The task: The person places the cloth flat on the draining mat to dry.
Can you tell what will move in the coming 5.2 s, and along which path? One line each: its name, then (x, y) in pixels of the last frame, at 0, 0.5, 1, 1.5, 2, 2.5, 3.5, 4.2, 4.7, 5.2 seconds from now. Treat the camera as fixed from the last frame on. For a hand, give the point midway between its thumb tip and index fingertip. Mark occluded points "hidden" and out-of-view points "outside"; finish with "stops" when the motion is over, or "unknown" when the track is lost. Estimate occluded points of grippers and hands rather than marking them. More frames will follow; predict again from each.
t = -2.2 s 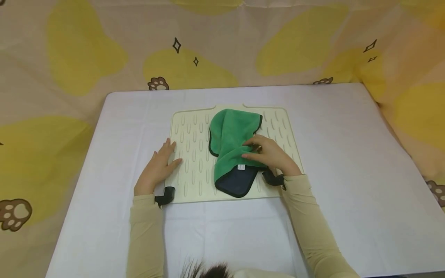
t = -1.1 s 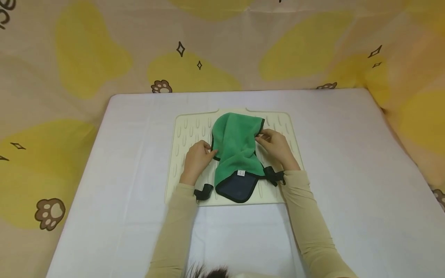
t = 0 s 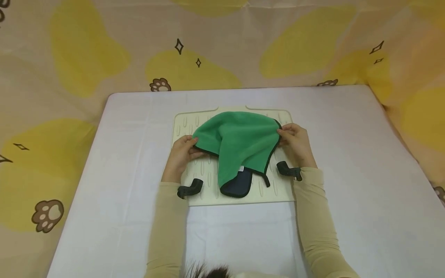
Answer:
left hand: (195, 139) (176, 130) (176, 135) (178, 135) (196, 141) (190, 129) (194, 125) (189, 122) (197, 141) (198, 145)
right hand: (276, 131) (280, 135) (270, 131) (263, 123) (281, 121) (282, 117) (277, 118) (276, 120) (277, 142) (269, 154)

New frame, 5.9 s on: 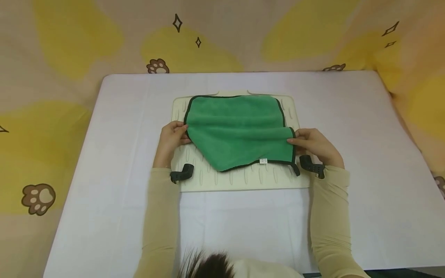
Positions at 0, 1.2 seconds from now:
left hand: (184, 126) (189, 148)
right hand: (288, 144) (281, 158)

